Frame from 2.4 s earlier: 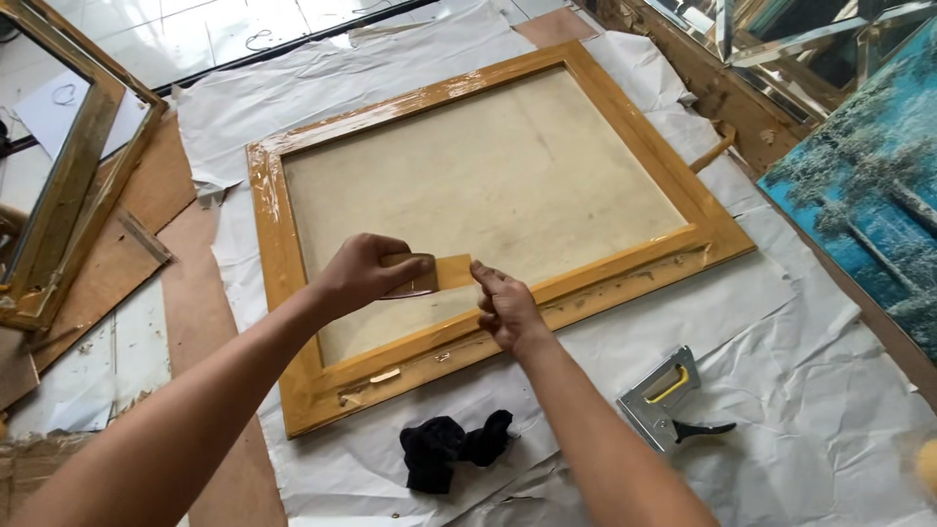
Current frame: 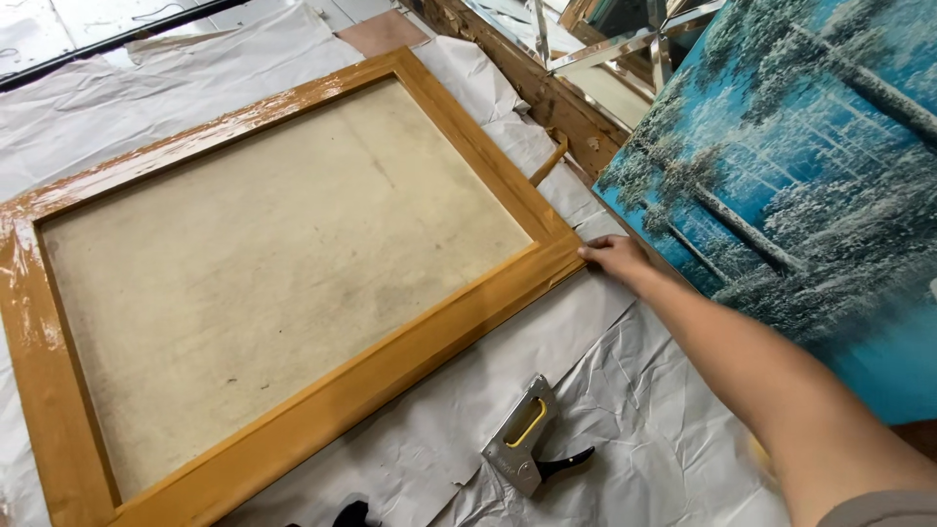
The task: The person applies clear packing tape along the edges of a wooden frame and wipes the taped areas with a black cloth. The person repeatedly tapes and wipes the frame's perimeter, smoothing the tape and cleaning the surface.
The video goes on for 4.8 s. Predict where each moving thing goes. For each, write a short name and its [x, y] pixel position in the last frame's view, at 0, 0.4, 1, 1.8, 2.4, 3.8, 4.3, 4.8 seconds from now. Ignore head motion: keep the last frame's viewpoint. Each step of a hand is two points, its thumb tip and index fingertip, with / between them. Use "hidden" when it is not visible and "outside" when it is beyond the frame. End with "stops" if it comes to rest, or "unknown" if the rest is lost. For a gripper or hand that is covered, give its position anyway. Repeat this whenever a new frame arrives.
black cloth: [348, 517] [348, 517] outside [487, 286] [492, 280] [376, 364] [377, 363] [463, 300]
right hand: [575, 251]/[587, 247] [556, 236]/[584, 243] outside [451, 318]/[460, 316] [458, 302]/[471, 296] [318, 417]/[325, 408] [319, 414]/[328, 404] [407, 348]/[418, 330]

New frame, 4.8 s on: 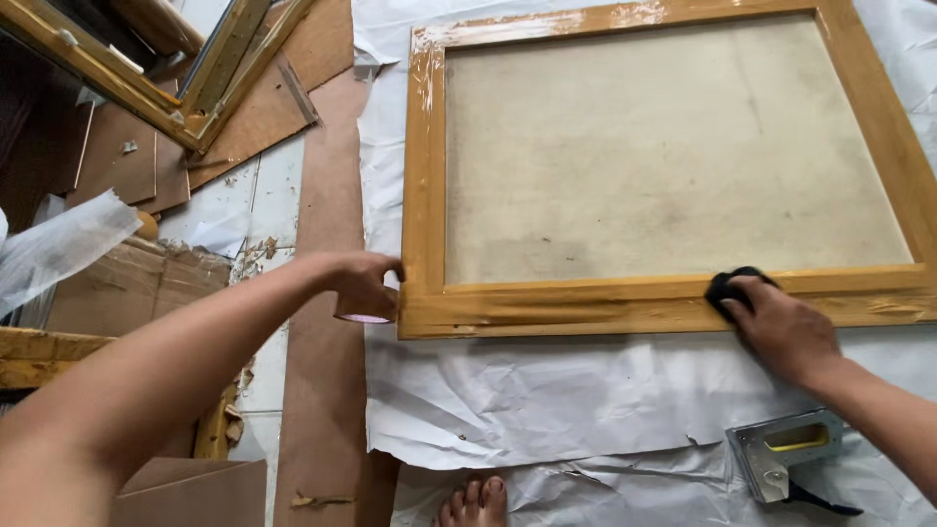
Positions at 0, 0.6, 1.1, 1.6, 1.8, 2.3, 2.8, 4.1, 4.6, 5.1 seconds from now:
roll of brown packing tape: [366, 305] [353, 317] [356, 310] [349, 313] [352, 313] [357, 316] [357, 316] [362, 306] stops
black cloth: [735, 291] [742, 293] [551, 299] [545, 300] [544, 301] [411, 300] [454, 309] [461, 366] [459, 413] [453, 436]
left hand: [391, 304]/[395, 296] [379, 313]/[371, 289] [379, 318]/[381, 286] [378, 307]/[371, 279] [383, 312]/[378, 283] [391, 313]/[398, 279] [387, 318]/[402, 279] [392, 309]/[400, 275] [388, 302]/[392, 273] [392, 297]/[395, 269]
right hand: [716, 304]/[725, 294] [730, 305]/[742, 290] [546, 315]/[547, 308] [538, 313]/[545, 306] [536, 314]/[541, 308] [409, 319]/[408, 318] [473, 328]/[451, 315] [434, 312]/[420, 315] [444, 407]/[425, 396] [414, 303]/[419, 287]

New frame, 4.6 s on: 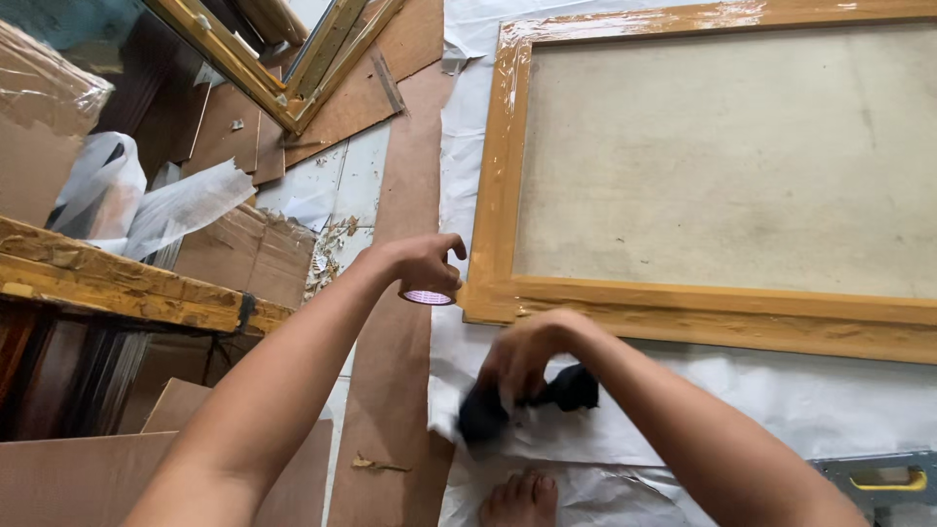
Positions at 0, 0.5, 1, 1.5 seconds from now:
black cloth: [515, 401] [507, 423] stops
small cutting blade: hidden [488, 279] [470, 279] [465, 286]
right hand: [501, 394]/[482, 381] [480, 290]/[485, 276] [474, 287]/[471, 270] [472, 305]/[464, 288]

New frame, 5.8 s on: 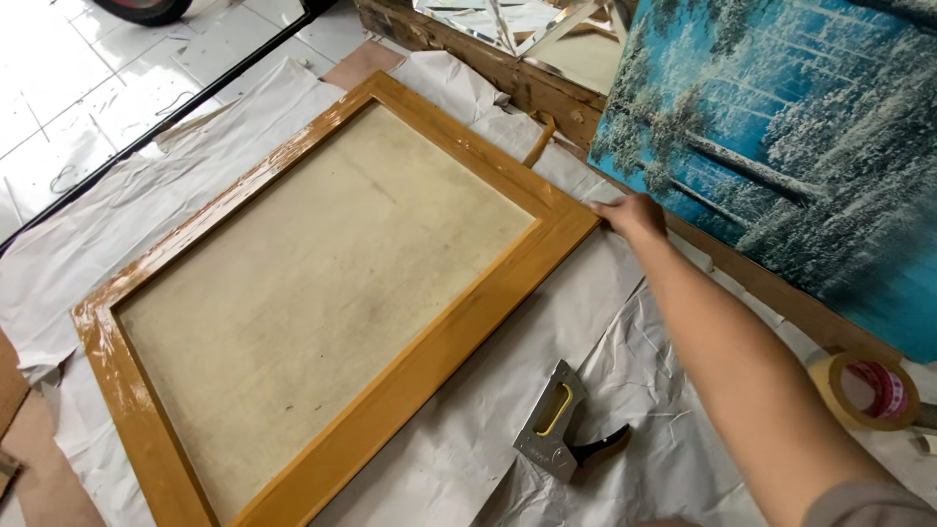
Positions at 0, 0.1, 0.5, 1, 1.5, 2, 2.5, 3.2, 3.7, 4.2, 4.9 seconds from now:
black cloth: hidden hidden outside [402, 463] [604, 282] [581, 311] [504, 364] [587, 240] [584, 240] [586, 245] [638, 254]
right hand: [591, 208]/[607, 213] [605, 220]/[614, 223] outside [440, 435]/[433, 435] [506, 271]/[526, 264] [493, 296]/[484, 297] [429, 369]/[427, 366] [570, 213]/[578, 210] [568, 214]/[577, 213] [570, 213]/[578, 212] [551, 228]/[557, 228]

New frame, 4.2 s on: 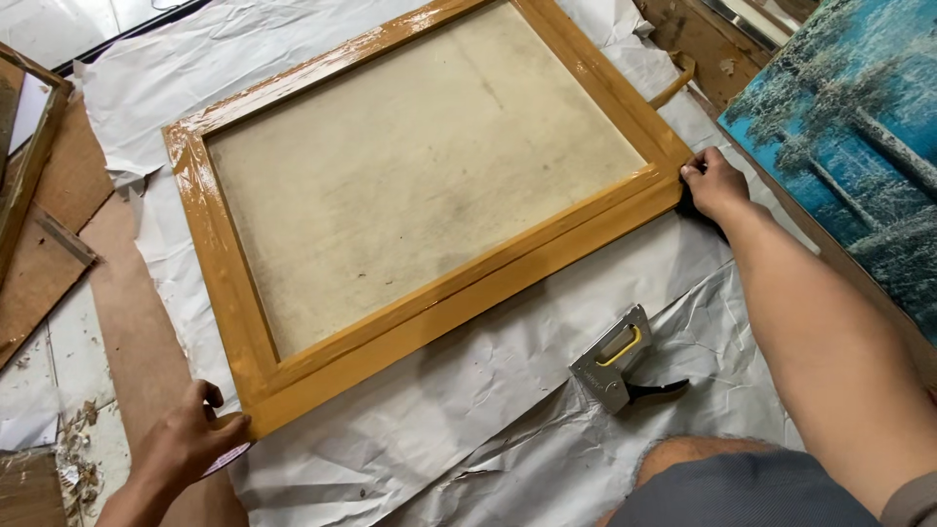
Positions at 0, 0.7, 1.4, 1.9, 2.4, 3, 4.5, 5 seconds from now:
black cloth: [690, 206] [752, 225] [750, 233] [768, 222] [684, 236] [671, 237] [741, 225] [728, 225]
left hand: [244, 418]/[217, 414] [254, 405]/[233, 392] unknown
right hand: [686, 168]/[693, 170] [667, 176]/[672, 178] [668, 182]/[657, 184] [677, 176]/[681, 179] [596, 215]/[600, 216] [582, 216]/[588, 217] [644, 195]/[650, 205] [642, 193]/[643, 201]

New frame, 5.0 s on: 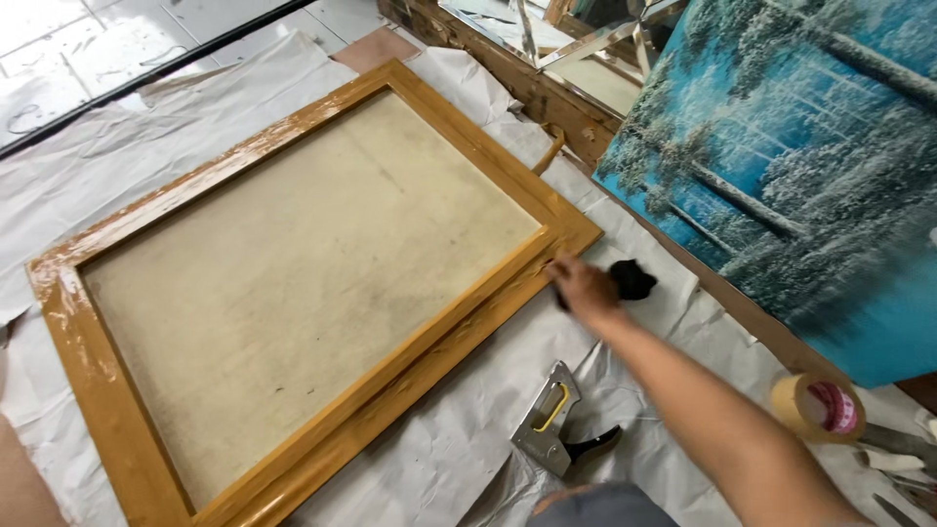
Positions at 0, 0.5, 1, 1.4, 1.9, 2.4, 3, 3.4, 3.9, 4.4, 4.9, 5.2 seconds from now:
black cloth: [627, 281] [656, 257] [483, 327] [472, 333] [458, 342] [267, 462] outside [217, 509] outside outside stops
right hand: [546, 263]/[550, 267] [564, 226]/[575, 226] [413, 364]/[427, 358] [408, 365]/[423, 357] [395, 375]/[407, 363] outside outside outside outside outside outside outside

